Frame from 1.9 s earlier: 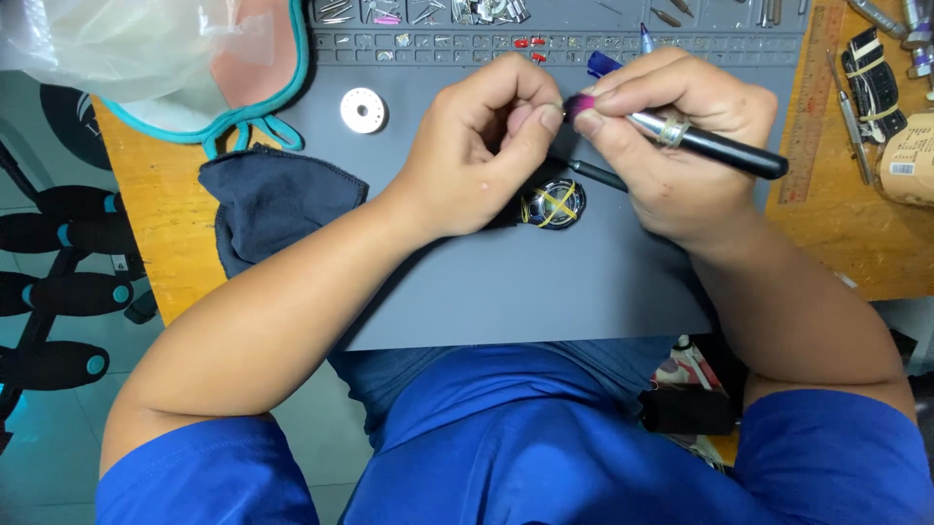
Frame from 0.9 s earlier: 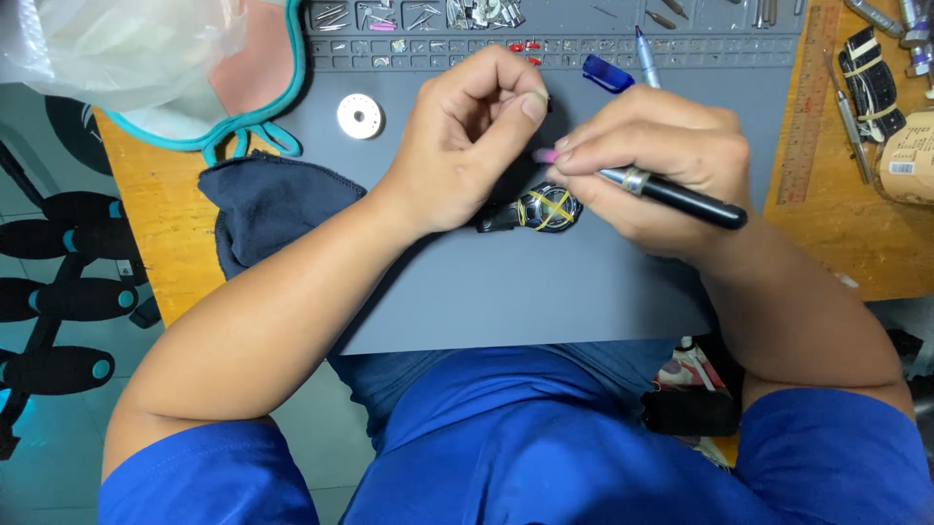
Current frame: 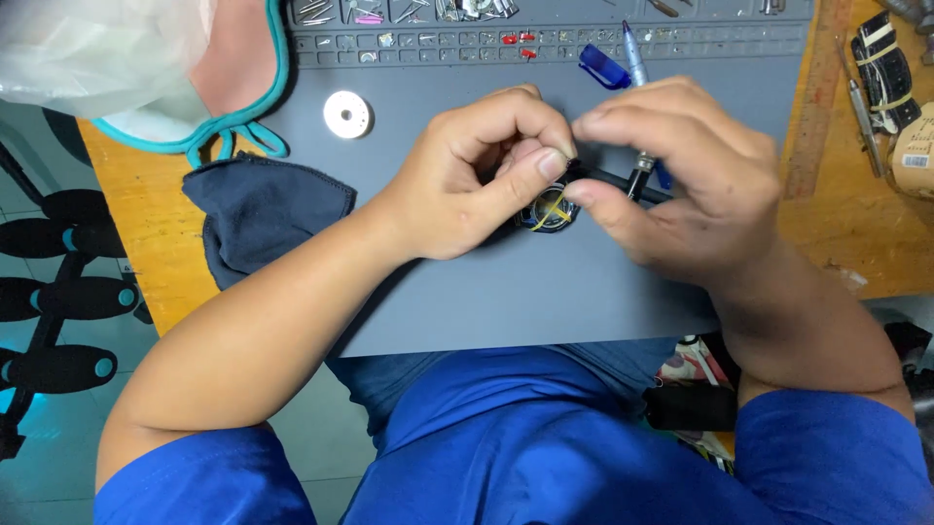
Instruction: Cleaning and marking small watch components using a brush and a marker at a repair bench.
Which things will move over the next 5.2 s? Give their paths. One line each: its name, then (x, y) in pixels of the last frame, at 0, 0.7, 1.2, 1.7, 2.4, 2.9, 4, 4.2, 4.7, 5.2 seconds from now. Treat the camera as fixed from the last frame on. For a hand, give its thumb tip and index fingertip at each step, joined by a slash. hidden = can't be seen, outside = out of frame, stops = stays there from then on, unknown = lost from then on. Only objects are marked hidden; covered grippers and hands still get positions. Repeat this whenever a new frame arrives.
black watch wrapped in yellow rubber bands: (547, 213) (559, 211) (562, 140) (549, 134) (550, 139) (549, 107) (544, 123) (546, 134) (543, 136) (553, 142)
tiny dark watch component: (572, 165) (660, 85) (629, 122) hidden hidden (617, 112) (641, 101) (589, 137) hidden hidden
left hand: (558, 158)/(568, 160) (581, 287)/(571, 166) (569, 159)/(581, 114) (566, 153)/(574, 99) (563, 158)/(567, 91) (520, 113)/(534, 73) (539, 140)/(529, 108) (556, 148)/(546, 117) (557, 145)/(554, 121) (557, 150)/(565, 125)
right hand: (566, 180)/(593, 121) (672, 79)/(673, 72) (626, 112)/(644, 111) (578, 129)/(590, 131) (588, 132)/(596, 130) (620, 112)/(627, 105) (646, 100)/(657, 90) (596, 130)/(600, 131) (584, 126)/(585, 127) (585, 132)/(587, 130)

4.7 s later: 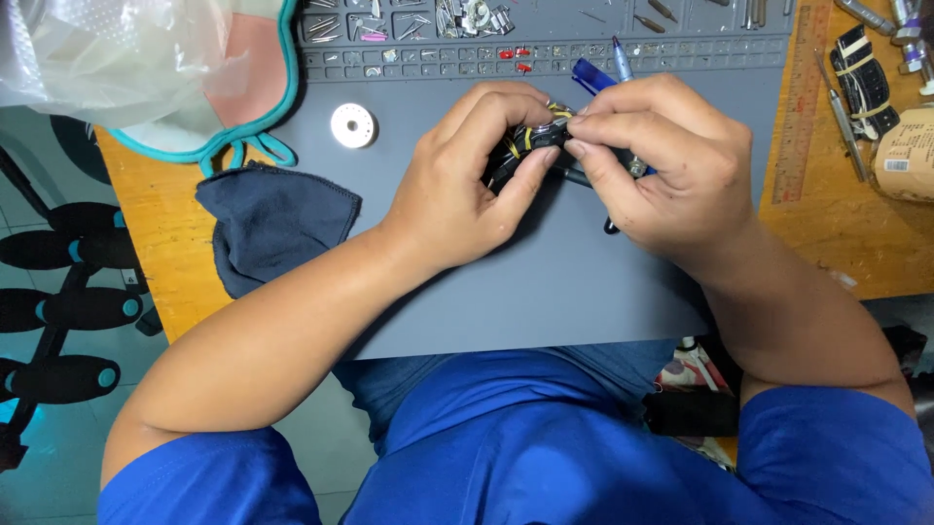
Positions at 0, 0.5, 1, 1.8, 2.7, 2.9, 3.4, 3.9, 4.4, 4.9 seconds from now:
black watch wrapped in yellow rubber bands: (534, 139) (543, 144) (560, 165) (556, 150) (565, 145) (568, 150) (530, 122) (516, 122) (496, 97) (502, 103)
left hand: (548, 147)/(544, 124) (548, 151)/(554, 128) (559, 178)/(563, 158) (561, 170)/(555, 140) (564, 189)/(564, 163) (568, 192)/(560, 164) (516, 132)/(563, 82) (499, 103)/(551, 71) (464, 71)/(521, 36) (492, 89)/(526, 48)
right hand: (573, 129)/(574, 130) (575, 136)/(576, 133) (579, 168)/(583, 137) (574, 165)/(589, 115) (585, 173)/(585, 106) (590, 175)/(592, 108) (652, 104)/(646, 44) (659, 80)/(676, 64) (569, 191)/(560, 154) (618, 158)/(658, 132)

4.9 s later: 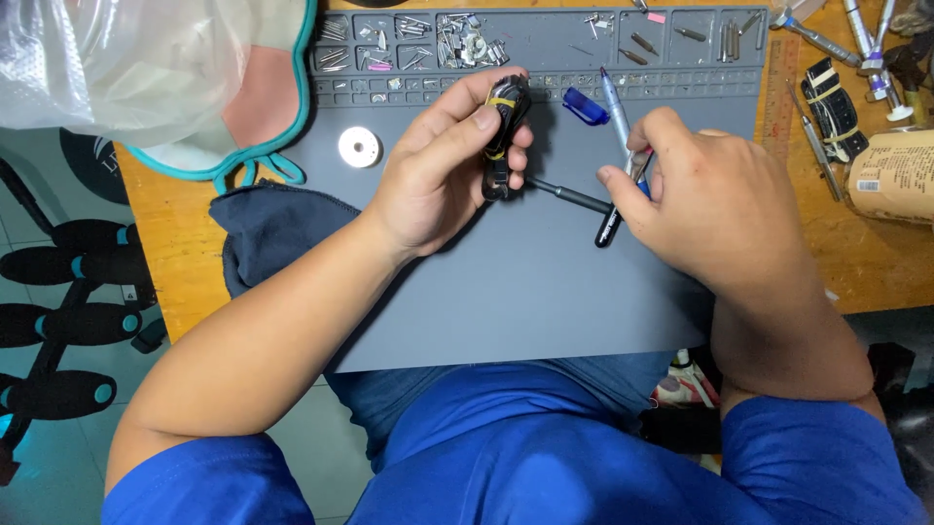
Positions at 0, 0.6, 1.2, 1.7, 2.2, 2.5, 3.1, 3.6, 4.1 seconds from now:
black-handled brush with pink bristles: (625, 187) (670, 119) (689, 151) (653, 181) (663, 182) (672, 186) (668, 186) (720, 153) (710, 160)
black watch wrapped in yellow rubber bands: (502, 128) (509, 119) (536, 127) (536, 130) (537, 129) (544, 136) (544, 139) (562, 257) (536, 240)
left hand: (492, 116)/(523, 79) (494, 109)/(507, 77) (530, 136)/(531, 93) (540, 152)/(531, 107) (541, 151)/(533, 102) (545, 158)/(541, 103) (547, 159)/(546, 103) (575, 291)/(569, 223) (540, 167)/(532, 150)
right hand: (610, 179)/(646, 155) (677, 123)/(678, 90) (622, 139)/(631, 124) (571, 145)/(597, 135) (569, 146)/(597, 144) (577, 148)/(602, 147) (574, 151)/(598, 151) (638, 86)/(675, 89) (627, 98)/(653, 101)

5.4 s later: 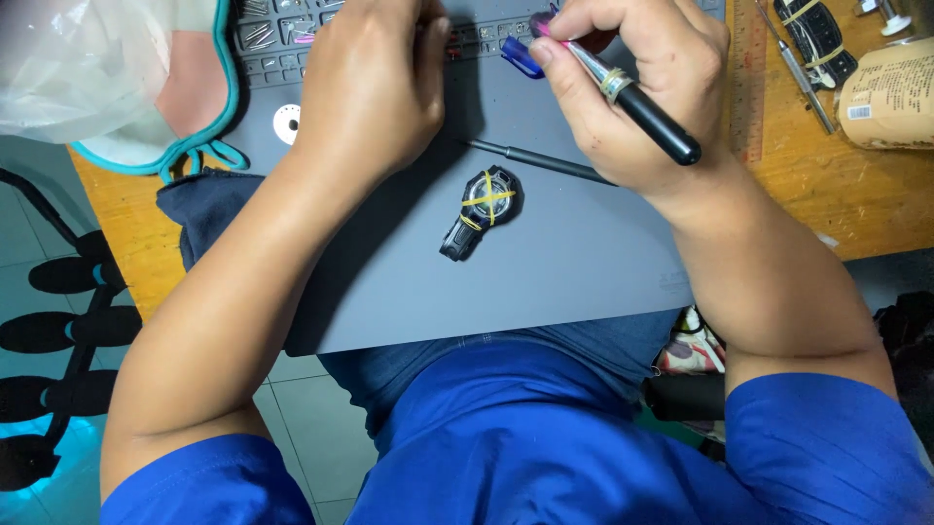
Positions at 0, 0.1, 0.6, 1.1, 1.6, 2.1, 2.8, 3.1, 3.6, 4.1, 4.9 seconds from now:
black-handled brush with pink bristles: (617, 88) (616, 84) (558, 102) (558, 115) (547, 123) (565, 110) (577, 95) (569, 110) (565, 106) (575, 109) (563, 108)
tiny red watch component: hidden (466, 41) (467, 50) (468, 60) (468, 70) (484, 65) (476, 63) stops
left hand: (430, 30)/(428, 33) (453, 25)/(437, 67) (462, 47)/(472, 75) (463, 54)/(477, 79) (459, 52)/(466, 84) (471, 61)/(480, 79) (467, 67)/(464, 85) (464, 67)/(470, 86) (464, 67)/(474, 84) (458, 54)/(469, 81) (461, 54)/(468, 85)
right hand: (542, 38)/(561, 35) (536, 37)/(558, 26) (473, 64)/(491, 53) (476, 80)/(488, 70) (470, 78)/(480, 75) (488, 64)/(496, 59) (479, 81)/(500, 65) (478, 93)/(494, 80) (476, 81)/(491, 74) (480, 75)/(504, 63) (480, 86)/(491, 77)

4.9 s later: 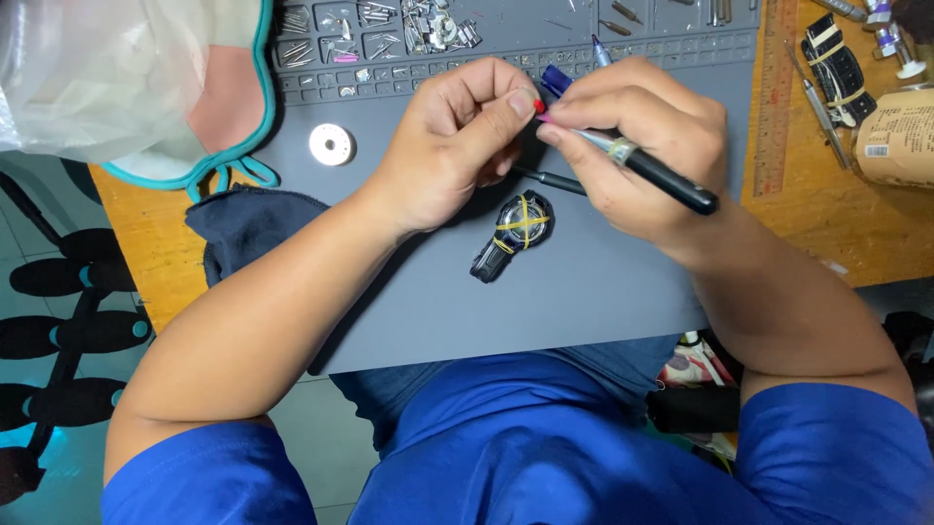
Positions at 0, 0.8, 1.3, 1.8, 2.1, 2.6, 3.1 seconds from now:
black-handled brush with pink bristles: (625, 152) (607, 156) (585, 170) (680, 76) (677, 88) (672, 112) hidden
tiny red watch component: (539, 105) (535, 99) (537, 99) (507, 63) (502, 64) (499, 69) (522, 85)
blue and silver marker: (601, 54) (601, 54) (601, 54) (601, 54) (601, 54) (629, 85) (707, 111)
left hand: (527, 95)/(526, 121) (522, 90)/(523, 116) (524, 90)/(525, 115) (496, 62)/(495, 79) (490, 62)/(491, 77) (486, 67)/(487, 93) (509, 83)/(513, 94)
right hand: (539, 124)/(553, 117) (529, 127)/(546, 123) (531, 149)/(538, 137) (763, 79)/(686, 2) (617, 100)/(636, 48) (636, 95)/(616, 85) (652, 107)/(661, 74)

